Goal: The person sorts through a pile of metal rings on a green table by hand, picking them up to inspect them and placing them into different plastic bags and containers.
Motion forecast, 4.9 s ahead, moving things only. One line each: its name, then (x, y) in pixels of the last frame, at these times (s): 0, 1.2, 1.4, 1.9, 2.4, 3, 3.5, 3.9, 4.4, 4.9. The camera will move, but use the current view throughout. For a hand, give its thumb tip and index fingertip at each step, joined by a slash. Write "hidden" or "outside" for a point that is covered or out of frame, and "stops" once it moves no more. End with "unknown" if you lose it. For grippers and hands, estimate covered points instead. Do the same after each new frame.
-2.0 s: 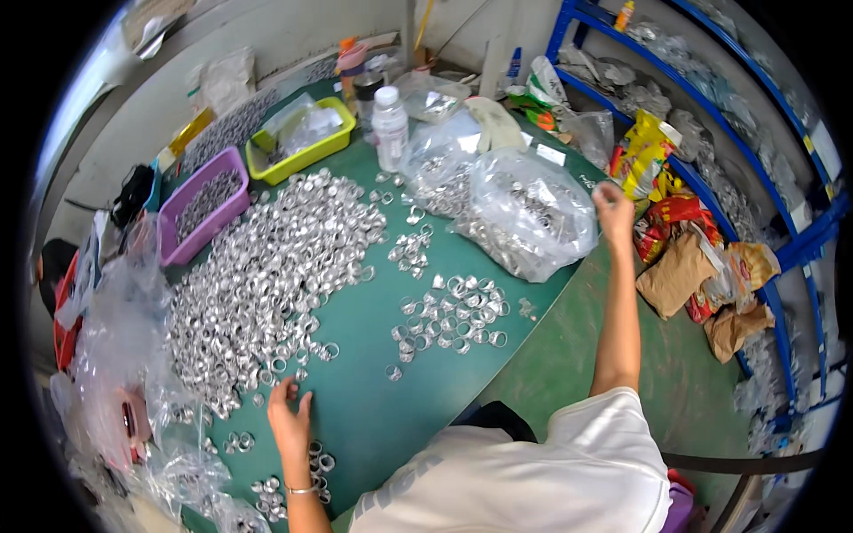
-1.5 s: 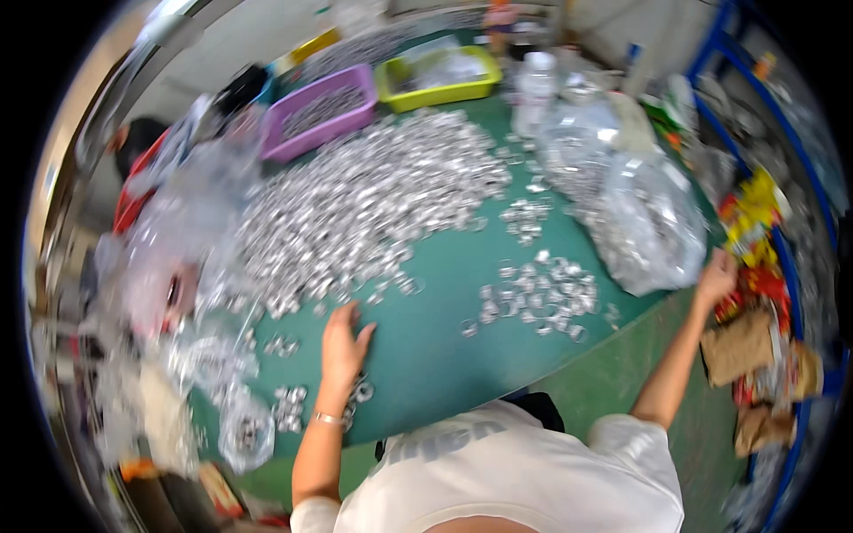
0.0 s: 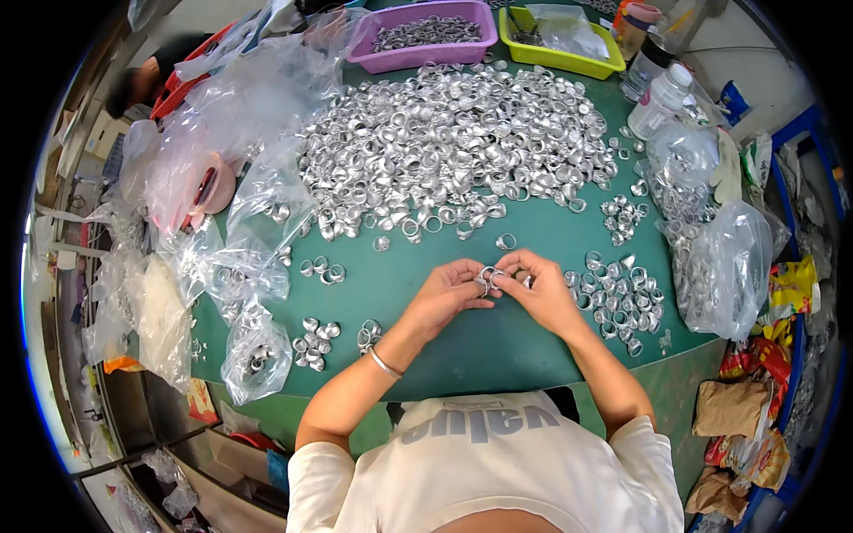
silver ring: (494, 280) (622, 250) (615, 257) (640, 271) (612, 270) hidden hidden hidden hidden hidden
silver ring: hidden hidden hidden hidden hidden hidden (507, 220) (527, 250) (520, 253) (557, 256)
silver ring: hidden hidden hidden hidden hidden hidden hidden (490, 249) (474, 262) (478, 263)
left hand: (486, 280)/(494, 276) (593, 227)/(623, 193) (594, 220)/(631, 196) (588, 227)/(619, 200) (453, 287)/(455, 253) (464, 287)/(462, 269) (477, 235)/(470, 220) (481, 250)/(484, 256) (471, 260)/(470, 259) (486, 294)/(490, 263)
right hand: (495, 276)/(497, 269) (638, 242)/(612, 241) (633, 247)/(607, 241) (636, 272)/(636, 258) (612, 274)/(618, 264) (487, 286)/(486, 266) (504, 214)/(502, 207) (520, 247)/(507, 254) (522, 251)/(514, 261) (560, 253)/(560, 250)

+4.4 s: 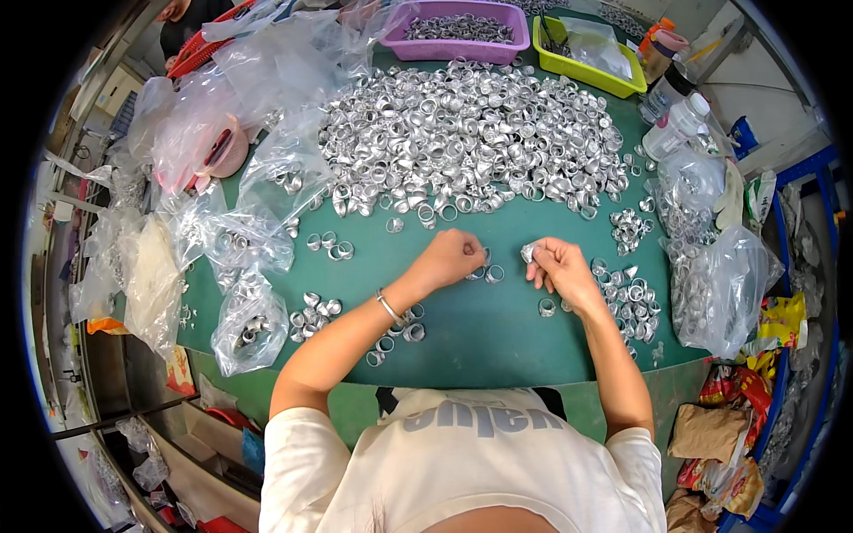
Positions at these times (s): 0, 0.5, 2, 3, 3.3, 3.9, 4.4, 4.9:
silver ring: (494, 273) (494, 273) (487, 280) (355, 292) (357, 292) (408, 300) hidden hidden
silver ring: (529, 252) (563, 259) hidden hidden hidden hidden hidden hidden
silver ring: (482, 256) (486, 256) (476, 264) (327, 285) (334, 281) (391, 299) hidden hidden
left hand: (480, 253)/(478, 252) (491, 288)/(499, 258) (474, 295)/(476, 268) (326, 296)/(324, 285) (332, 292)/(326, 280) (384, 312)/(390, 301) (401, 317)/(401, 276) (399, 273)/(390, 243)
right hand: (532, 250)/(523, 259) (566, 257)/(566, 254) (493, 292)/(485, 266) (357, 302)/(343, 284) (362, 302)/(346, 287) (421, 303)/(404, 295) (418, 263)/(405, 244) (435, 266)/(439, 257)

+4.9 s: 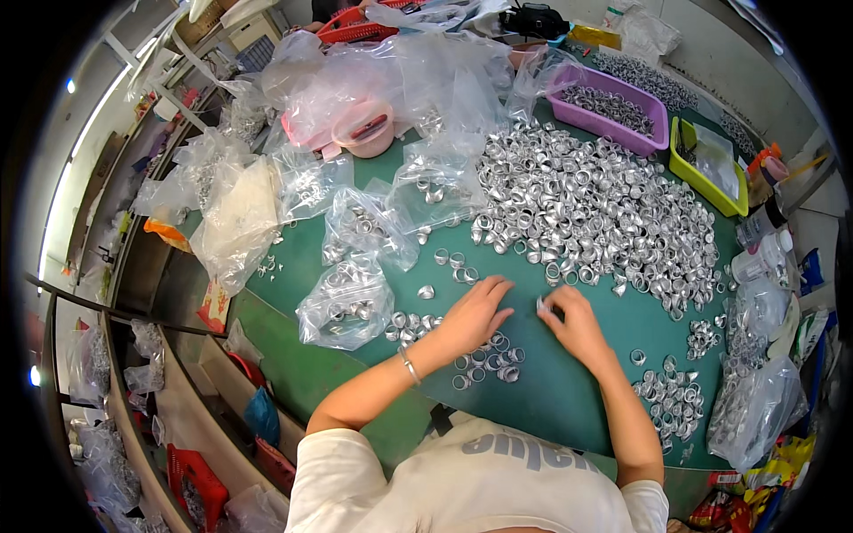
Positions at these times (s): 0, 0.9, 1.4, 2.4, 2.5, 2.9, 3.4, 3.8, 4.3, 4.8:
silver ring: (544, 306) (512, 296) (552, 284) (545, 313) (544, 316) (540, 316) (491, 305) (499, 316) (489, 322) hidden
silver ring: hidden (552, 277) (563, 307) (558, 329) (558, 329) (553, 329) (510, 326) (509, 326) hidden hidden
silver ring: hidden hidden hidden (563, 320) (572, 316) (575, 313) stops
left hand: (509, 314)/(512, 285) (519, 303)/(524, 290) (547, 295)/(550, 276) (537, 327)/(545, 305) (538, 327)/(544, 307) (534, 325)/(538, 307) (489, 315)/(493, 298) (506, 317)/(511, 311) (487, 314)/(494, 311) (489, 315)/(496, 303)
right hand: (539, 319)/(546, 312) (556, 294)/(558, 287) (558, 320)/(564, 303) (562, 331)/(562, 313) (569, 329)/(569, 311) (556, 336)/(558, 328) (515, 336)/(513, 330) (540, 331)/(534, 320) (513, 331)/(506, 325) (514, 334)/(507, 324)

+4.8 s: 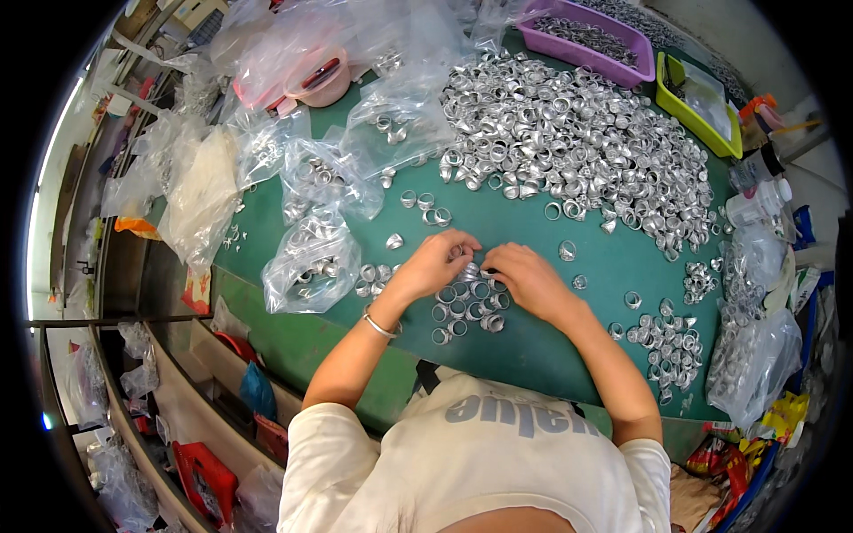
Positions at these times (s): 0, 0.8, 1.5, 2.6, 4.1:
silver ring: (467, 266) (518, 232) (523, 264) (479, 313) (523, 288)
silver ring: (486, 273) (549, 222) (555, 273) (453, 222) (453, 222)
left hand: (468, 258)/(475, 245) (523, 249)/(517, 219) (533, 277)/(536, 242) (491, 330)/(486, 304) (525, 304)/(526, 266)
right hand: (497, 278)/(488, 267) (547, 241)/(551, 207) (556, 289)/(553, 263) (480, 235)/(471, 207) (554, 282)/(549, 280)

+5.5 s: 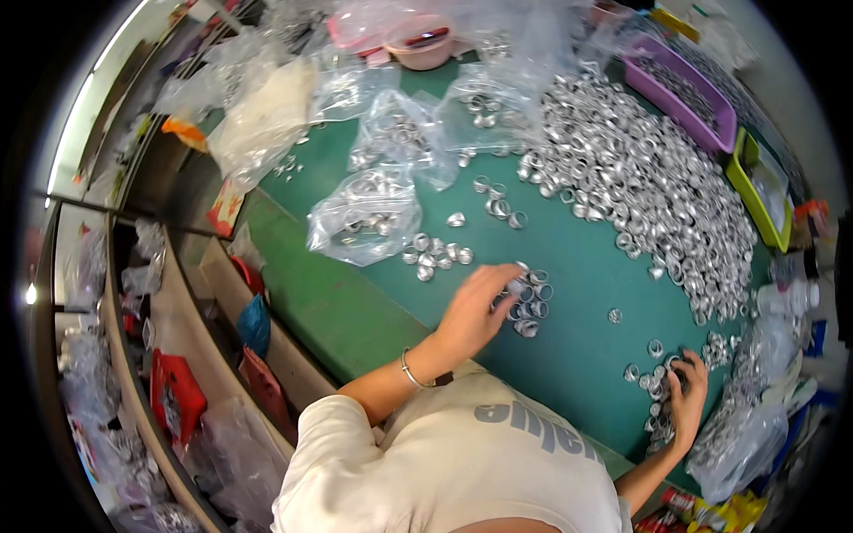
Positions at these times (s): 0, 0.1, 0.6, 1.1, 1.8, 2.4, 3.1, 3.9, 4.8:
small bunch of silver rings: (435, 255) (435, 255) (435, 255) (443, 249) (432, 259) (424, 267) (469, 227) (436, 263) hidden
silver ring: (517, 273) (475, 264) hidden hidden hidden hidden hidden hidden hidden
left hand: (510, 298)/(521, 270) (475, 277)/(478, 250) (436, 247)/(439, 227) (441, 254)/(427, 224) (432, 252)/(403, 222) (439, 273)/(417, 242) (450, 251)/(452, 232) (433, 231)/(458, 210) (339, 198)/(340, 185)
right hand: (673, 375)/(678, 367) (678, 366)/(683, 356) (579, 336)/(577, 307) (477, 272)/(447, 206) (450, 262)/(421, 239) (445, 261)/(430, 251) (485, 186)/(461, 189) (434, 261)/(431, 237) (414, 184)/(407, 177)

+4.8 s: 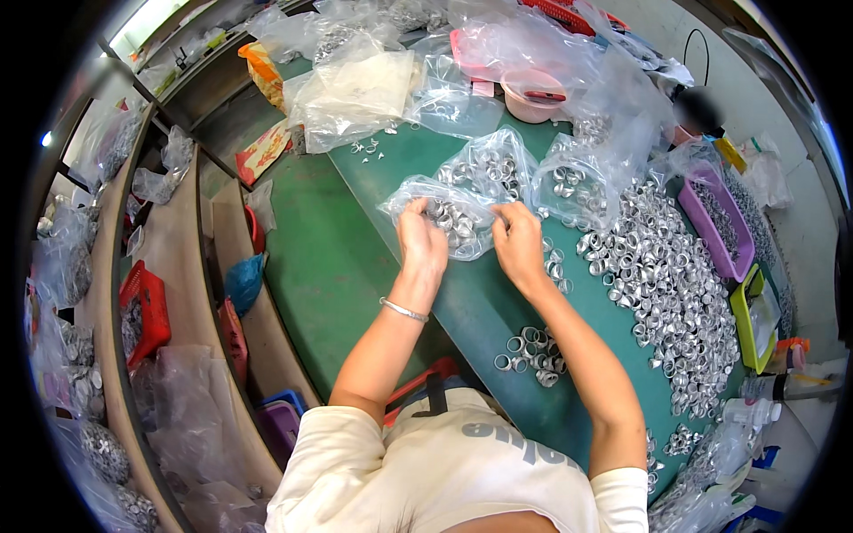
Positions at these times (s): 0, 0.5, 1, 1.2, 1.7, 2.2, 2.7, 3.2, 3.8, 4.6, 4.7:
small clear plastic bag of rings: (450, 220) (450, 233) stops
large bunch of silver rings: hidden hidden (632, 475) (632, 475) (631, 474) (629, 476) (629, 480) (623, 492) (622, 498) (655, 502) (657, 510)
left hand: (426, 199)/(430, 189) (430, 228)/(429, 211) (526, 328)/(528, 291) (585, 432)/(626, 397) (594, 465)/(646, 444) (599, 474)/(640, 459) (604, 470)/(642, 454) (607, 475)/(634, 475) (611, 482)/(637, 485) (618, 475)/(643, 475) (614, 479)/(640, 478)
right hand: (499, 220)/(494, 211) (494, 247)/(500, 224) (575, 456)/(594, 444) (597, 498)/(645, 509) (593, 489)/(648, 484) (599, 484)/(636, 479) (598, 487)/(637, 484) (602, 490)/(627, 493) (610, 491)/(627, 493) (666, 502)/(666, 495) (672, 512)/(672, 501)

